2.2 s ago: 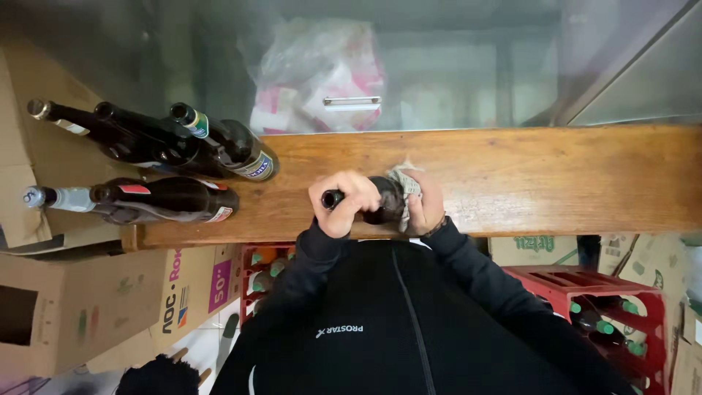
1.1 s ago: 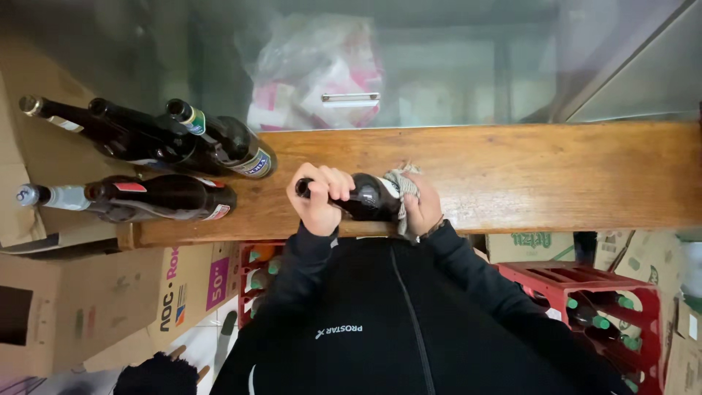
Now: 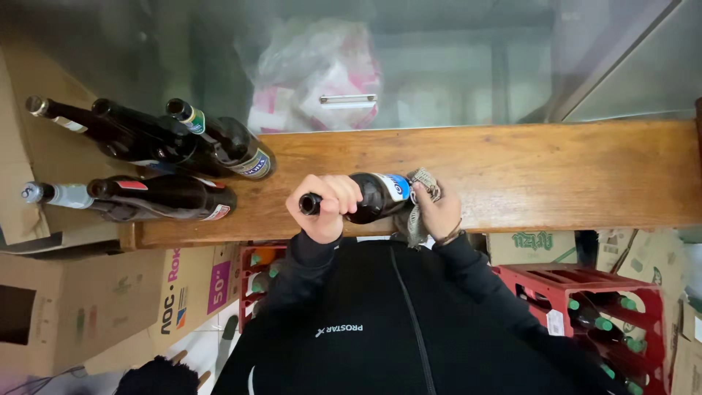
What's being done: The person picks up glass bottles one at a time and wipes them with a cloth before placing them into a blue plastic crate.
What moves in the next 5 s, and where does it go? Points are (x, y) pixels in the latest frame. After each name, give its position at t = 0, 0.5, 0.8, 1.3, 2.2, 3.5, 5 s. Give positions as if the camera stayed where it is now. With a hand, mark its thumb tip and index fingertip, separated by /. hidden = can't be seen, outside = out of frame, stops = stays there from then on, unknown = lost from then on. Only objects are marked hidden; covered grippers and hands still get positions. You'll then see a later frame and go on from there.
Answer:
brown glass bottle with blue and white label: (367, 197) (364, 207) (406, 223) (456, 238) (473, 305) outside outside
grey-white cloth: (418, 204) (395, 196) (400, 184) (400, 199) stops
left hand: (327, 204)/(335, 209) (390, 198)/(367, 205) (454, 230)/(452, 175) (473, 254)/(470, 178) (462, 350)/(490, 282) outside outside
right hand: (413, 184)/(422, 176) (400, 200)/(402, 161) (385, 259)/(391, 199) (431, 276)/(446, 212) (459, 343)/(506, 288) outside outside

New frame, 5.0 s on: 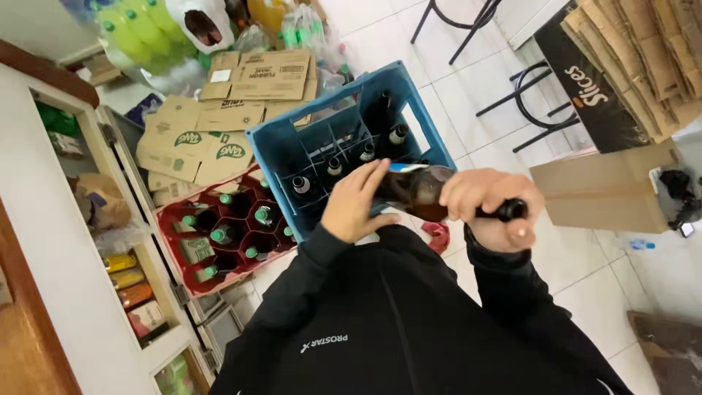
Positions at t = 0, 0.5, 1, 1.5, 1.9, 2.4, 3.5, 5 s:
brown glass bottle with blue and white label: (430, 192) (396, 161) (388, 171) (382, 185) (380, 186) (375, 183) (375, 183) hidden
left hand: (401, 222)/(389, 161) (384, 200)/(365, 188) (385, 197)/(362, 198) (387, 196)/(364, 198) (388, 201)/(366, 199) (379, 191)/(364, 192) (334, 289)/(326, 280) outside
right hand: (520, 229)/(489, 210) (446, 161)/(413, 159) (394, 168)/(384, 166) (386, 187)/(376, 175) (385, 188)/(377, 179) (403, 183)/(403, 183) (348, 311)/(348, 304) outside

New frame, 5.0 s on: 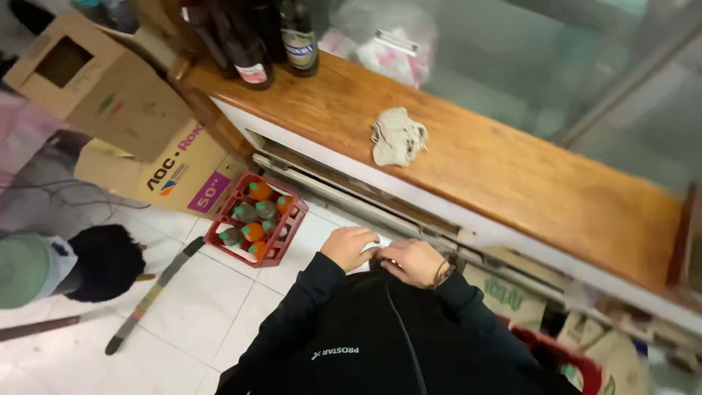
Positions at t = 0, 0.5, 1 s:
left hand: (379, 249)/(376, 244) (339, 191)/(337, 191) (311, 113)/(314, 110)
right hand: (381, 264)/(385, 261) (369, 194)/(366, 190) (372, 129)/(369, 122)

